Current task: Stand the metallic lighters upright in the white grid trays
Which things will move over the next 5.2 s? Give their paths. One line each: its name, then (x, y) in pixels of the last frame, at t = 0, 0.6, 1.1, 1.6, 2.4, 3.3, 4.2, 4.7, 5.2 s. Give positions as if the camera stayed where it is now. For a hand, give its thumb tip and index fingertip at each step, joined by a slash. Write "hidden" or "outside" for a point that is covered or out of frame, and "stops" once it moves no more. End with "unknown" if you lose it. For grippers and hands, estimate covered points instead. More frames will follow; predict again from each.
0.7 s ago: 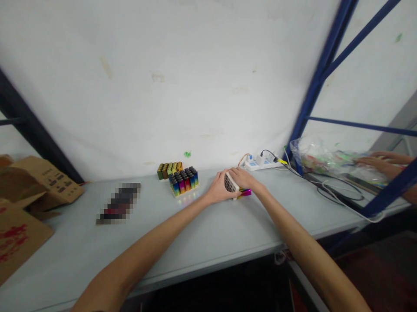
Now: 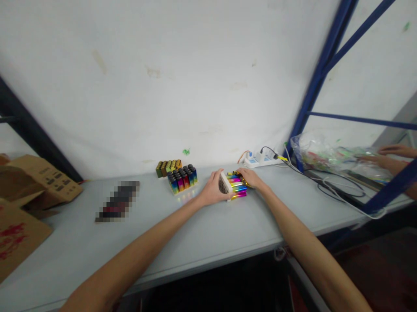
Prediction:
white grid tray: (226, 185) (226, 184) (226, 184) (225, 186) (224, 185) (223, 183) (217, 185) (197, 205) (160, 207)
bunch of metallic lighters: (238, 185) (241, 186) (246, 183) (244, 187) (246, 185) (254, 184) stops
left hand: (234, 195)/(225, 170) (235, 195)/(225, 170) (235, 197)/(226, 170) (234, 197)/(226, 170) (233, 196)/(225, 170) (232, 194)/(223, 170) (225, 195)/(219, 174) (196, 222)/(193, 205) (152, 214)/(157, 210)
right hand: (240, 170)/(236, 176) (241, 170)/(242, 178) (226, 180)/(223, 180) (236, 173)/(234, 179) (233, 179)/(229, 181) (226, 181)/(225, 182) (226, 186)/(223, 184) (203, 178)/(200, 170) (176, 185)/(182, 171)

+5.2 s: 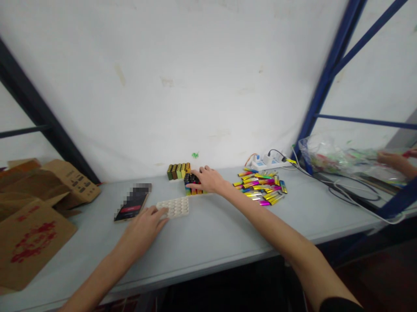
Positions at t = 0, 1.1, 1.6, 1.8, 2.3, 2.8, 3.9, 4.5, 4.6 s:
white grid tray: (173, 208) (180, 195) stops
white grid tray: (195, 189) (229, 184) (231, 181) (232, 182) stops
left hand: (166, 215)/(169, 210) (241, 195)/(227, 170) (240, 194)/(231, 169) (241, 195)/(231, 168) (242, 196)/(233, 169) stops

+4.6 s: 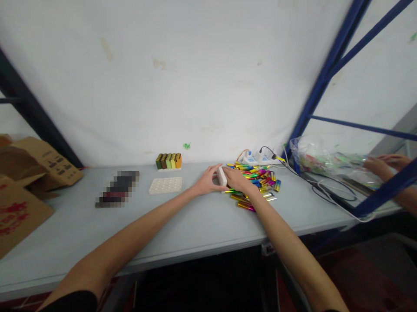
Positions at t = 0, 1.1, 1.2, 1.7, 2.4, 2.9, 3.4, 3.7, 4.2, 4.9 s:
white grid tray: (166, 185) (166, 185) (166, 185) (166, 185) (166, 185) (166, 185) (170, 189) (194, 195) (205, 192) (204, 191)
white grid tray: (221, 178) (210, 179) (207, 178) (193, 200) (191, 170) (195, 169) stops
bunch of metallic lighters: (254, 185) (252, 184) (252, 183) (251, 183) (251, 183) (249, 184) (246, 185) stops
left hand: (228, 190)/(224, 164) (218, 190)/(216, 169) (215, 191)/(213, 170) (202, 207)/(192, 192) (182, 173)/(186, 170) (193, 178)/(193, 174) (166, 204)/(171, 190) (189, 204)/(196, 198) (203, 200)/(208, 191) (200, 202)/(199, 186)
right hand: (223, 174)/(220, 173) (223, 175)/(222, 178) (222, 175)/(222, 178) (215, 174)/(215, 176) (219, 172)/(219, 175) (226, 169)/(226, 170) (239, 163)/(238, 164) (245, 173)/(244, 174) (255, 190)/(251, 185) (240, 168)/(238, 168)

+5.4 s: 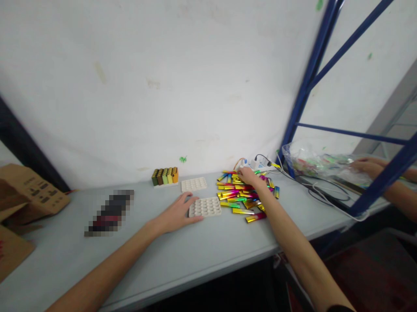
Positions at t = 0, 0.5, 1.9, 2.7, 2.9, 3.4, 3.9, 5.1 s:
green and gold lighter: hidden hidden (202, 191) (198, 193) (196, 194) (192, 196) stops
right hand: (239, 176)/(238, 176) (239, 179)/(238, 179) (193, 188)/(205, 198) (193, 189)/(203, 196) (193, 192)/(201, 199) (187, 203)/(196, 200) (231, 168)/(231, 166) (231, 177)/(230, 175)

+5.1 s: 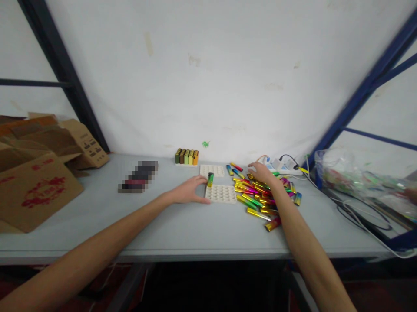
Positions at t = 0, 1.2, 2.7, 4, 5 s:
red and gold lighter: hidden (248, 154) (222, 172) (209, 181) (209, 181)
right hand: (249, 171)/(247, 169) (247, 155)/(246, 154) (218, 168)/(219, 175) (233, 176)/(236, 177) (242, 190)/(245, 186)

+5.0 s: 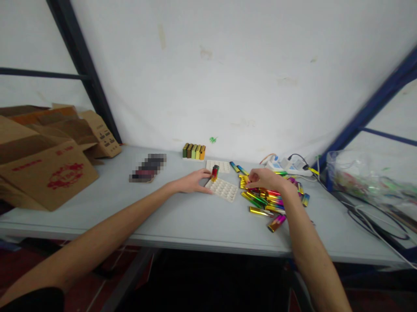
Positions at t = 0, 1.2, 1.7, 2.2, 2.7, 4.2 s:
magenta and gold lighter: hidden (229, 177) (228, 168) (232, 175) (226, 170) (213, 176)
right hand: (247, 186)/(250, 183) (229, 164)/(228, 168) (225, 166)/(223, 173) (224, 173)/(233, 181) (222, 170)/(222, 174) (242, 164)/(241, 162)

